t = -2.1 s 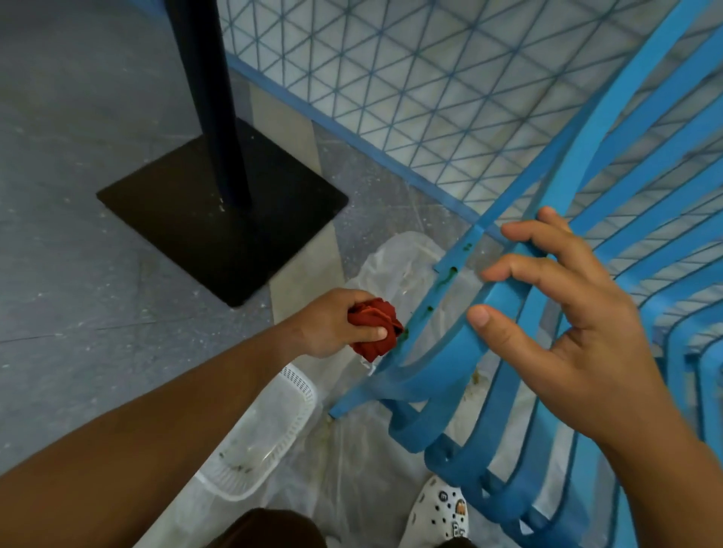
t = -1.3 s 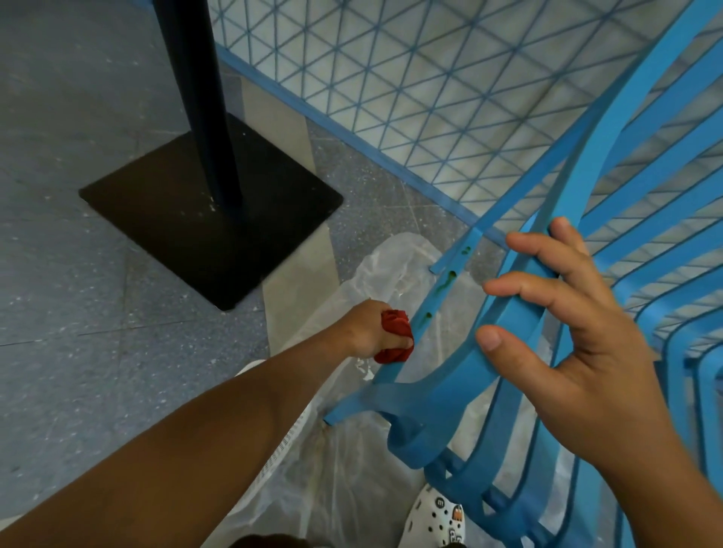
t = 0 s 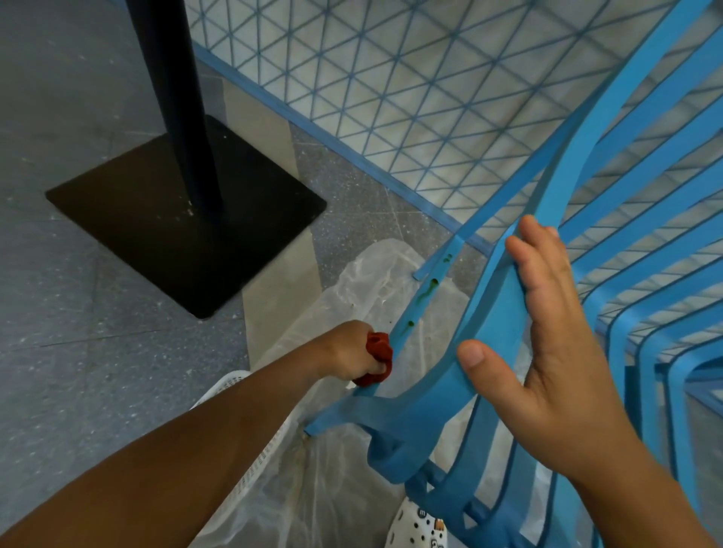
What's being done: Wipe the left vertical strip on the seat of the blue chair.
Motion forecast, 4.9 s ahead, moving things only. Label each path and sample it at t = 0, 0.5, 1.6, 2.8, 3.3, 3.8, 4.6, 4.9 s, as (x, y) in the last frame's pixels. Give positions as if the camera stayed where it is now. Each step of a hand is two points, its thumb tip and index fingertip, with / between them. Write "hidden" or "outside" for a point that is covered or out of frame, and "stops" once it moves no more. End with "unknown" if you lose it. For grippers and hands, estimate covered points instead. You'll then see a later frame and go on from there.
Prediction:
red cloth: (376, 358) (409, 314) (424, 294) (427, 286) (436, 273) (426, 281) (433, 273) (435, 272)
left hand: (382, 372)/(375, 360) (418, 324)/(399, 311) (432, 300)/(412, 288) (436, 291)/(422, 293) (445, 280)/(423, 265) (432, 289)/(421, 283) (448, 278)/(432, 271) (453, 278)/(434, 271)
right hand: (469, 331)/(510, 233) (480, 306)/(510, 212) (483, 303)/(502, 215) (515, 209)/(527, 148) (536, 168)/(537, 130) (534, 171)/(539, 129) (533, 174)/(532, 130) (534, 175)/(531, 131)

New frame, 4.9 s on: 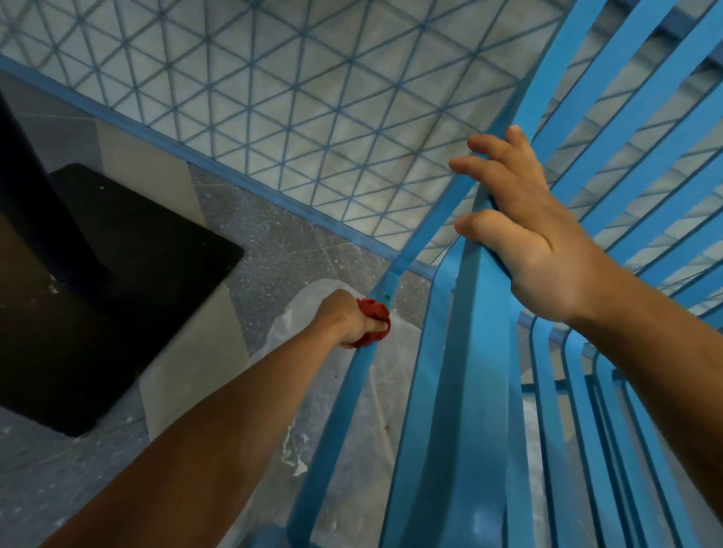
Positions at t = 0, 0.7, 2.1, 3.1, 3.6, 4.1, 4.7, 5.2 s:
red cloth: (373, 322) (379, 308) (389, 289) (357, 352) (340, 423) (293, 518) outside outside
left hand: (394, 326)/(371, 320) (388, 311)/(376, 313) (403, 294)/(376, 289) (375, 355)/(357, 347) (357, 431)/(332, 431) outside/(291, 538) outside/(307, 534) outside
right hand: (465, 216)/(450, 159) (465, 216)/(449, 163) (462, 221)/(433, 182) (472, 211)/(450, 161) (483, 234)/(493, 173) (493, 231)/(485, 223) outside/(519, 423) outside

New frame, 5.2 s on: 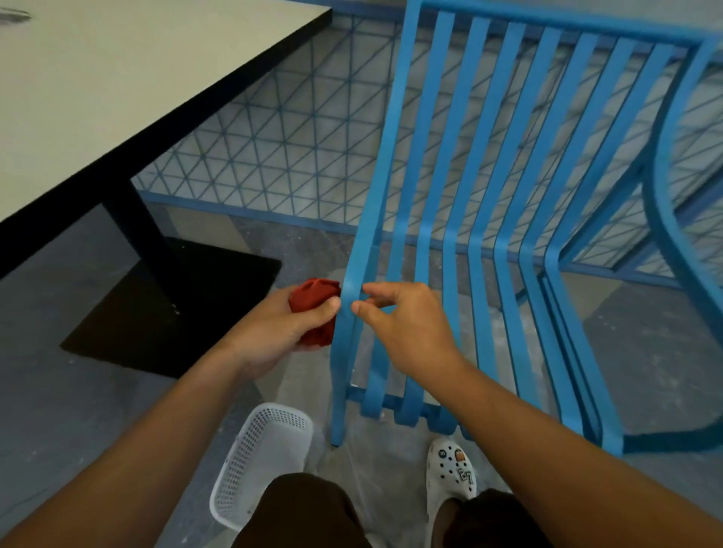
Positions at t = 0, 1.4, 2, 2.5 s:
red cloth: (315, 311) (367, 375) (281, 433) (266, 444)
left hand: (340, 302)/(344, 295) (365, 379)/(365, 361) (274, 431)/(278, 416) (254, 441)/(254, 433)
right hand: (355, 301)/(358, 288) (384, 384)/(401, 367) (295, 443)/(300, 432) (269, 435)/(277, 439)

